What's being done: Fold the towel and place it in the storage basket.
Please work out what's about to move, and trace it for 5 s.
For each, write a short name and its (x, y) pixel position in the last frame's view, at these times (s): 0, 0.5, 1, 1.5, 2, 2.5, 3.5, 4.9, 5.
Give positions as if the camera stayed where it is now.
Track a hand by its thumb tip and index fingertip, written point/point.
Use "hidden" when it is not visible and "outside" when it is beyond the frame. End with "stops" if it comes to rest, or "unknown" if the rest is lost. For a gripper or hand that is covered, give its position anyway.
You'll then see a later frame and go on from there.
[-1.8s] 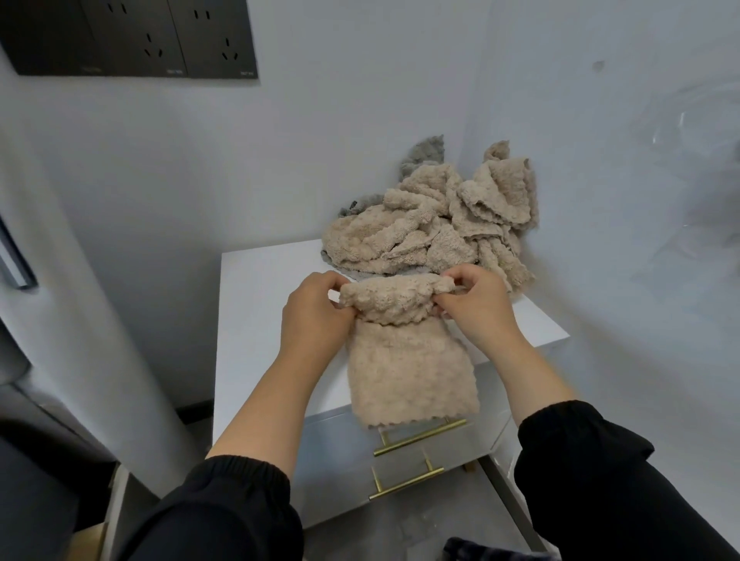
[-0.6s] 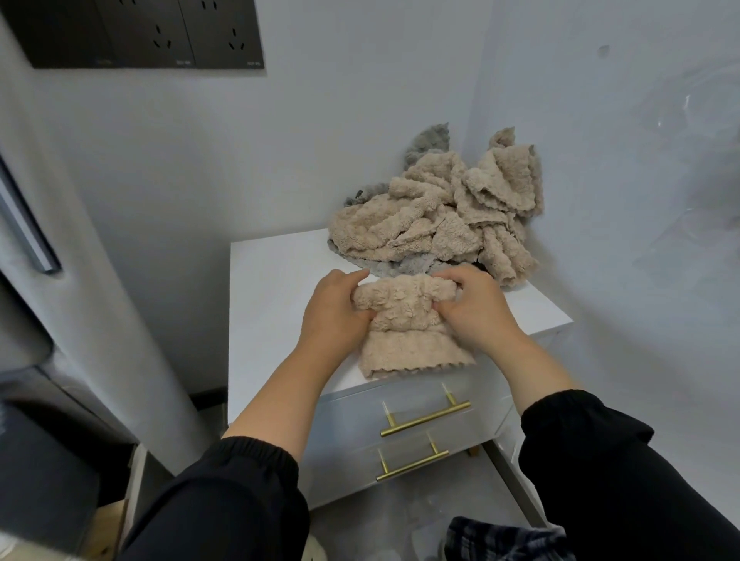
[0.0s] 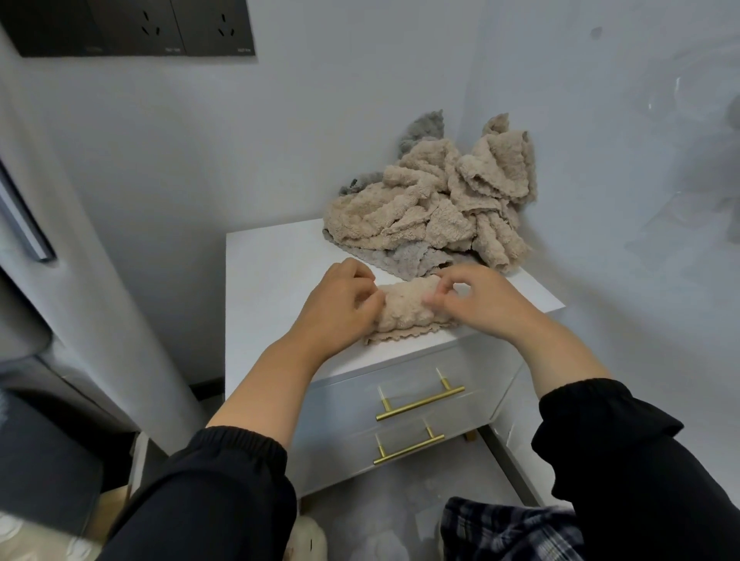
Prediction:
beige textured towel: (408, 308) (414, 316) (481, 316) outside outside outside outside outside outside
left hand: (381, 291)/(382, 304) (398, 322)/(377, 288) (467, 321)/(449, 299) outside/(710, 462) outside outside outside outside outside
right hand: (421, 299)/(440, 302) (427, 310)/(433, 274) (493, 317)/(496, 293) outside outside outside outside outside outside

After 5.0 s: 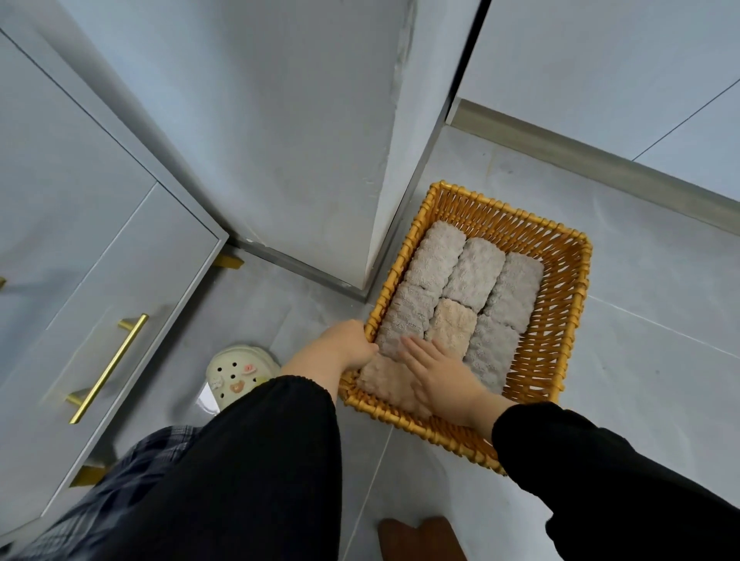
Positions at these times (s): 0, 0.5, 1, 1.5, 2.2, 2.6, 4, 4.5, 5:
beige textured towel: (391, 384) (396, 401) (396, 401) hidden hidden hidden hidden hidden hidden
left hand: (378, 345)/(371, 350) (369, 300)/(364, 296) outside unknown
right hand: (411, 383)/(403, 351) (402, 330)/(395, 286) (4, 250)/outside outside outside unknown

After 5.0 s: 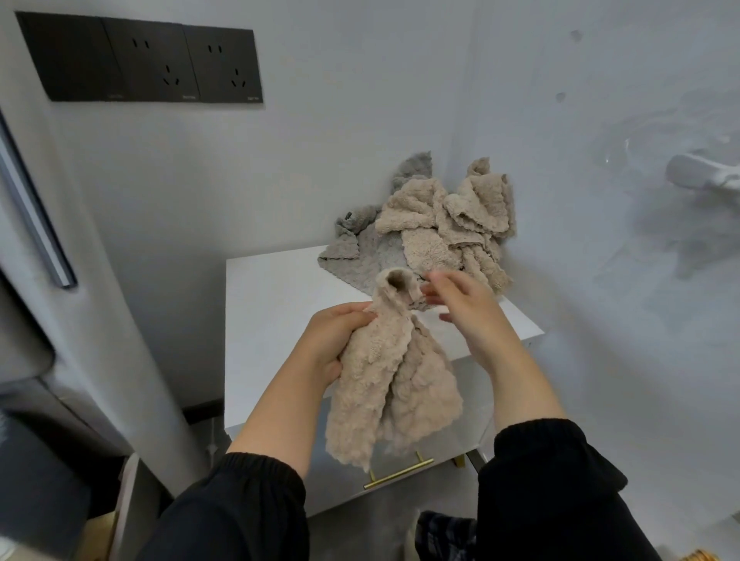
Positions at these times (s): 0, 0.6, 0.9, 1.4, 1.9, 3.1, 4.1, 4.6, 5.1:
beige textured towel: (391, 372) (409, 379) (425, 379) (426, 373) (411, 368) (400, 378) (382, 334) stops
left hand: (374, 320)/(382, 311) (383, 290)/(389, 289) (438, 339)/(431, 311) (336, 330)/(354, 316) (309, 328)/(308, 345) (298, 360)/(287, 357) (293, 315)/(299, 308) (268, 347)/(293, 339) (286, 339)/(295, 326)
right hand: (424, 273)/(419, 277) (444, 273)/(450, 296) (435, 274)/(436, 294) (478, 273)/(478, 275) (487, 289)/(491, 304) (488, 295)/(482, 295) (474, 319)/(466, 309) (472, 358)/(465, 352) (473, 370)/(474, 368)

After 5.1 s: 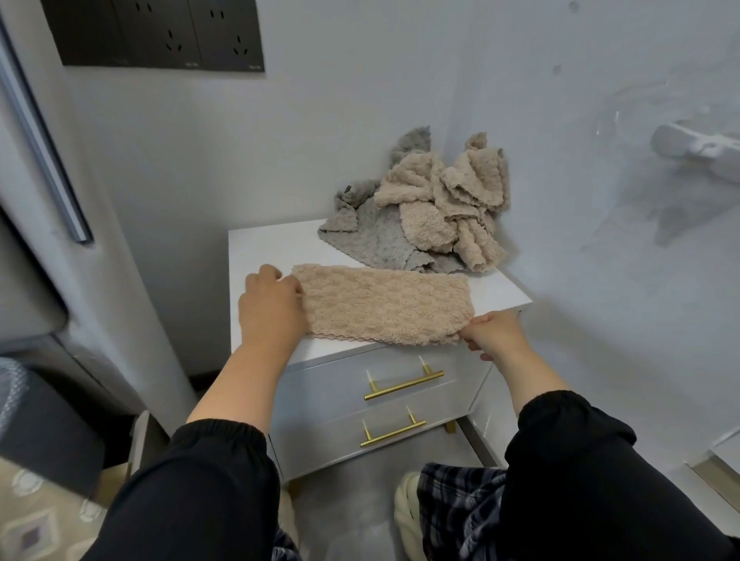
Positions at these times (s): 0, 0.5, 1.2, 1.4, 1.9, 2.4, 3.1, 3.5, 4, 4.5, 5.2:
beige textured towel: (382, 305) (380, 304) (431, 334) (421, 339) (416, 330) (429, 337) (427, 341) (417, 339) (414, 346) (422, 332) (365, 331)
left hand: (288, 303)/(296, 291) (383, 322)/(376, 293) (412, 304)/(407, 282) (396, 278)/(404, 276) (381, 265)/(396, 268) (404, 278)/(391, 246) (396, 288)/(388, 291) (384, 278)/(387, 281) (384, 271)/(387, 268) (389, 284)/(391, 283) (321, 266)/(330, 262)
right hand: (464, 334)/(465, 332) (455, 314)/(462, 320) (431, 275)/(454, 272) (431, 274)/(451, 260) (466, 273)/(471, 270) (467, 273)/(481, 265) (468, 280)/(471, 254) (467, 273)/(463, 276) (439, 296)/(444, 282) (446, 261)/(451, 279) (401, 256)/(403, 268)

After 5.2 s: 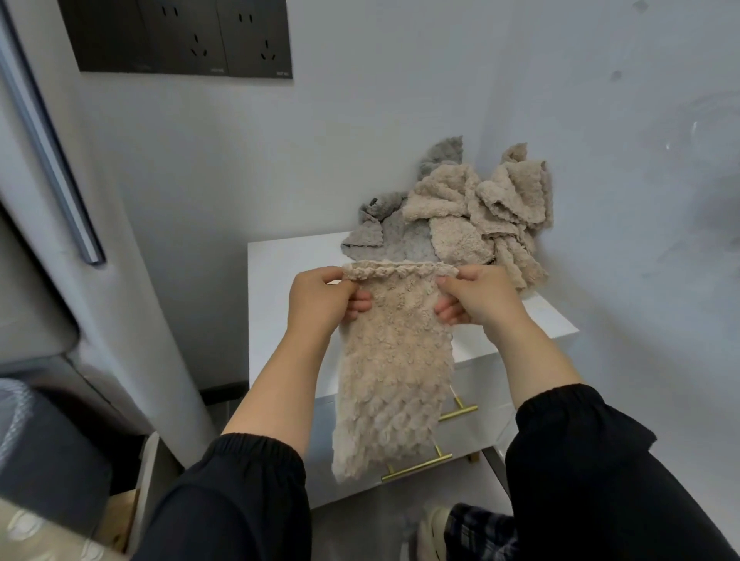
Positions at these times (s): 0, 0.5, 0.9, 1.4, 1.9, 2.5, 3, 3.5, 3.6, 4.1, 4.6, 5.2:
beige textured towel: (395, 362) (395, 363) (394, 370) (392, 370) (399, 347) (402, 356) (399, 354) (402, 322) (402, 323) (407, 340) (406, 347) (465, 323)
left hand: (349, 289)/(360, 284) (358, 304)/(362, 299) (348, 324)/(360, 327) (364, 323)/(356, 294) (343, 293)/(356, 287) (366, 304)/(354, 324) (368, 324)/(360, 300) (350, 302)/(362, 288) (347, 303)/(362, 291) (390, 319)/(363, 331) (393, 350)/(377, 304) (457, 330)/(440, 313)
right hand: (435, 279)/(437, 292) (434, 298)/(430, 294) (430, 328)/(431, 325) (421, 324)/(424, 294) (438, 295)/(429, 282) (426, 321)/(440, 327) (432, 327)/(430, 297) (446, 311)/(439, 287) (450, 314)/(439, 291) (428, 324)/(443, 339) (426, 366)/(425, 329) (481, 304)/(477, 303)

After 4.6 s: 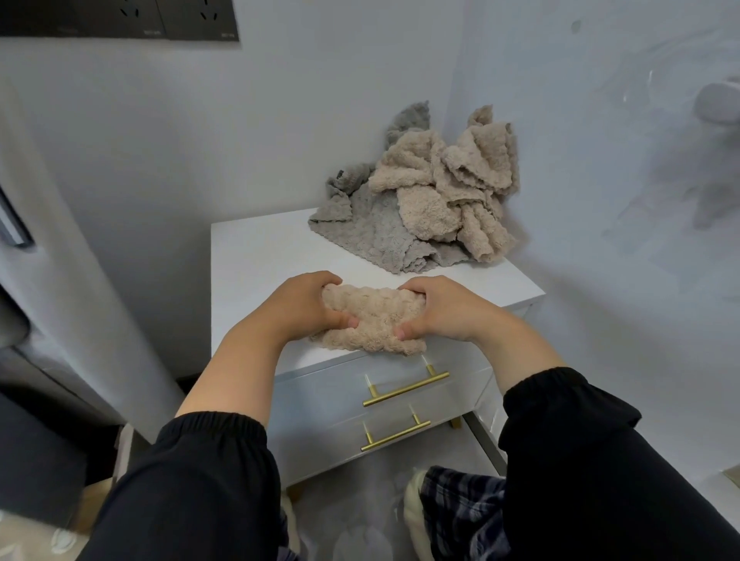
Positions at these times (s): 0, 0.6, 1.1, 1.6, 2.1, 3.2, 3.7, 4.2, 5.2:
beige textured towel: (372, 318) (430, 291) (686, 404) outside outside outside outside outside outside
left hand: (358, 322)/(343, 278) (422, 298)/(405, 283) (654, 430)/(632, 385) outside outside outside outside outside outside
right hand: (391, 335)/(391, 299) (443, 271)/(441, 270) outside outside outside outside outside outside outside

